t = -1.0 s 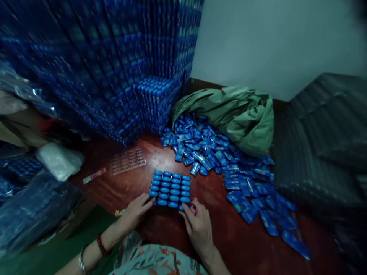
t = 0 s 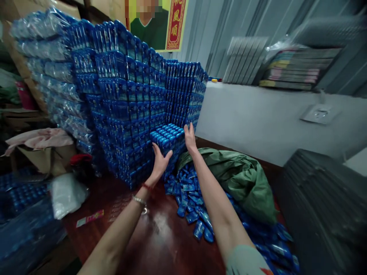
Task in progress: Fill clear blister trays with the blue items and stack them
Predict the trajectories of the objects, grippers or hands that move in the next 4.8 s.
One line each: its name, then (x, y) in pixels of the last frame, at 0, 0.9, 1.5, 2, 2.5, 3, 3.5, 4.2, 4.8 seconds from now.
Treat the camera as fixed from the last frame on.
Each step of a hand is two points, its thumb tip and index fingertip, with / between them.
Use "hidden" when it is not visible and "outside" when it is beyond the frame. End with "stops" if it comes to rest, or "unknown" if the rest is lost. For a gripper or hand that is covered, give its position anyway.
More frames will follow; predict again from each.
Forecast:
clear blister tray: (122, 208) (151, 243) (164, 271) (172, 264) stops
small blue packet: hidden hidden (169, 212) (172, 214) (167, 236) (168, 247) (169, 243) (177, 241) (175, 237)
small blue packet: hidden hidden hidden hidden (189, 228) (188, 245) (183, 238) (188, 241) (184, 243)
left hand: (170, 151)/(153, 141) outside/(172, 266) outside (173, 216)/(174, 211) (165, 239)/(170, 233) (163, 254)/(168, 254) (161, 253)/(169, 254) (169, 249)/(177, 238) (186, 254)/(192, 239)
right hand: (185, 126)/(189, 123) (186, 209)/(184, 205) (183, 240)/(180, 227) (197, 225)/(190, 222) (189, 238)/(188, 228) (188, 268)/(185, 257) (182, 257)/(177, 253) (187, 252)/(183, 245) (209, 267)/(214, 255)

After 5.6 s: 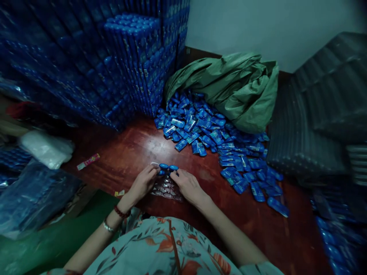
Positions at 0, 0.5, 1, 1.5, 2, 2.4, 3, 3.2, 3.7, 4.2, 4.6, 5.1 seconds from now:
small blue packet: (173, 174) (173, 172) (170, 166) stops
small blue packet: hidden hidden hidden (155, 146) (144, 181) (156, 178) (161, 174) (160, 170) stops
small blue packet: hidden hidden hidden (188, 163) (178, 189) (168, 181) (171, 175) (170, 171) stops
small blue packet: hidden hidden hidden (154, 138) (144, 148) (144, 148) (144, 148) (144, 148) (145, 147) (133, 161) (152, 178) (157, 178)
small blue packet: hidden hidden hidden hidden hidden hidden hidden hidden (186, 146) (200, 169) (168, 181) (168, 178)
left hand: (156, 175)/(161, 175) (161, 177)/(168, 174) (164, 142)/(166, 138) (158, 144)/(161, 138) (145, 178)/(149, 170) (155, 180)/(163, 176) (153, 178)/(162, 171) (155, 174)/(164, 168) (152, 148)/(145, 139) (132, 159)/(130, 153) (149, 177)/(155, 173) (157, 180)/(164, 176)
right hand: (177, 179)/(171, 177) (172, 177)/(167, 174) (184, 144)/(183, 139) (185, 164)/(187, 158) (182, 188)/(181, 181) (174, 183)/(169, 180) (171, 177)/(166, 170) (170, 174)/(166, 170) (183, 147)/(188, 137) (200, 168)/(204, 163) (176, 184)/(171, 179) (167, 180)/(161, 177)

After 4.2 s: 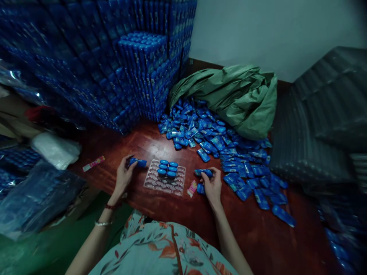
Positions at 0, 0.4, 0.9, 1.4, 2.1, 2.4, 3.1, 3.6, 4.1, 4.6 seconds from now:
small blue packet: (138, 163) (156, 179) (162, 179) (165, 175) stops
small blue packet: (204, 173) (172, 184) (173, 181) (173, 176) stops
small blue packet: hidden hidden hidden hidden (166, 140) (140, 160) (156, 183) (163, 182) (163, 175) (163, 175)
small blue packet: (201, 188) (201, 188) (201, 188) (203, 188) (198, 179) (196, 182) (171, 185) (173, 183) (172, 178) (172, 178)
small blue packet: (204, 155) (204, 155) (204, 155) (204, 155) (204, 155) (204, 155) (204, 155) (204, 155) (204, 155) (198, 161)
left hand: (137, 161)/(135, 156) (153, 180)/(159, 175) (160, 183)/(168, 179) (165, 154)/(167, 153) (163, 139)/(164, 135) (140, 160)/(139, 156) (153, 188)/(157, 182) (157, 187)/(166, 181) (155, 179)/(162, 173) (152, 155)/(152, 157)
right hand: (203, 173)/(207, 168) (179, 188)/(174, 183) (170, 183)/(164, 181) (203, 191)/(202, 183) (195, 181)/(195, 180) (193, 183)/(193, 180) (179, 188)/(173, 181) (175, 187)/(169, 182) (192, 176)/(190, 171) (198, 163)/(200, 160)

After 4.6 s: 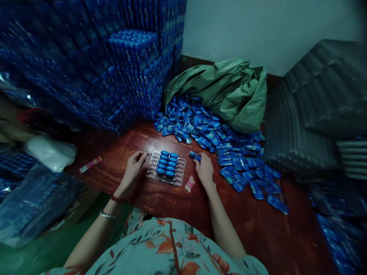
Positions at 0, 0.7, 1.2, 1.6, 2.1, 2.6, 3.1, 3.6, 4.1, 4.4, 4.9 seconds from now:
clear blister tray: (166, 168) (166, 168) (166, 168) (166, 168) (166, 168) (166, 168) (178, 169) (191, 177) (185, 188) (175, 184) (175, 184)
small blue packet: hidden (175, 132) (149, 176) (158, 178) (157, 173) (169, 197) stops
small blue packet: (195, 157) (196, 179) (179, 183) (169, 179) (166, 176) (180, 199) stops
small blue packet: hidden hidden hidden hidden hidden hidden hidden hidden (181, 149) (172, 146) (163, 146)
left hand: (148, 152)/(148, 154) (178, 135)/(177, 134) (146, 178)/(148, 176) (154, 181)/(159, 181) (153, 175)/(154, 178) (189, 212)/(194, 205) (185, 170)/(181, 153) (199, 173)/(200, 159) (188, 185)/(188, 170) (173, 149)/(174, 144) (165, 149)/(167, 143)
right hand: (195, 158)/(197, 155) (199, 181)/(201, 174) (181, 185)/(181, 180) (173, 182)/(171, 178) (168, 178)/(168, 175) (191, 190)/(183, 197) (228, 264)/(223, 263) (236, 170)/(240, 164) (201, 162)/(199, 154) (204, 150)/(200, 147) (189, 156)/(187, 149)

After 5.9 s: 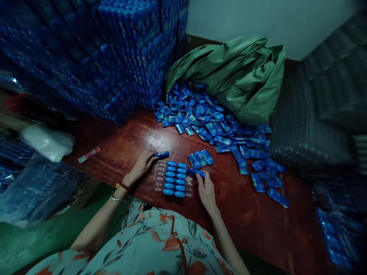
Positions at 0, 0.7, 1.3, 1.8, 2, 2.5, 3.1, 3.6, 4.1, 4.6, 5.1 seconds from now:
small blue packet: (161, 155) (161, 163) (160, 164) (160, 159) (159, 155) stops
small blue packet: (196, 173) (196, 172) (191, 170) (190, 164) (188, 160) stops
small blue packet: (194, 161) (194, 161) (194, 161) (194, 160) (194, 159) (194, 158) (166, 165) (150, 162) (156, 163) (157, 161) (157, 160)
small blue packet: (201, 159) (201, 159) (201, 159) (201, 159) (201, 157) (213, 156) (214, 167) (195, 175) (193, 174) (188, 168) (193, 165)
small blue packet: (208, 157) (208, 157) (208, 157) (208, 157) (207, 155) (216, 160) (228, 166) stops
left hand: (156, 157)/(157, 155) (154, 167)/(163, 168) (154, 169)/(161, 169) (157, 162)/(162, 163) (162, 152)/(167, 146) (202, 169)/(205, 168) (167, 168)/(171, 164) (145, 159)/(145, 158) (150, 168)/(158, 161) (151, 171)/(161, 167) (151, 167)/(159, 164)
right hand: (198, 175)/(197, 174) (198, 175)/(197, 170) (198, 173)/(190, 170) (190, 167)/(187, 165) (201, 163)/(197, 157) (212, 162)/(205, 155) (208, 167)/(211, 160) (199, 171)/(202, 169) (196, 176)/(198, 172) (194, 173)/(190, 170) (197, 171)/(194, 168)

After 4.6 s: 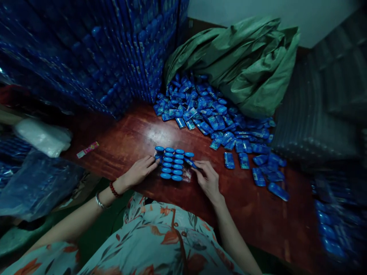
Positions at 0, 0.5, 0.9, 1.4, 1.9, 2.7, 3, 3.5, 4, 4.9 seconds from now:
small blue packet: (158, 156) (158, 154) (157, 154) (160, 148) (162, 145) stops
small blue packet: (190, 163) (195, 160) (187, 158) (190, 154) (193, 151) stops
small blue packet: hidden hidden hidden hidden hidden (148, 136) (148, 163) (155, 157) (160, 147) (163, 145)
small blue packet: hidden hidden hidden hidden hidden (203, 128) (208, 168) (191, 160) (189, 159) (190, 155)
left hand: (152, 166)/(162, 161) (152, 162)/(160, 159) (156, 159)/(164, 156) (160, 153)/(167, 148) (162, 136)/(166, 135) (146, 136)/(147, 133) (142, 162)/(144, 158) (148, 161)/(153, 154) (158, 152)/(163, 150) (162, 150)/(167, 149)
right hand: (196, 168)/(192, 165) (199, 166)/(196, 163) (192, 164)/(184, 160) (192, 156)/(187, 153) (196, 150)/(191, 144) (199, 134)/(201, 127) (210, 163)/(209, 163) (199, 164)/(192, 158) (195, 163)/(191, 163) (194, 158)/(191, 155)

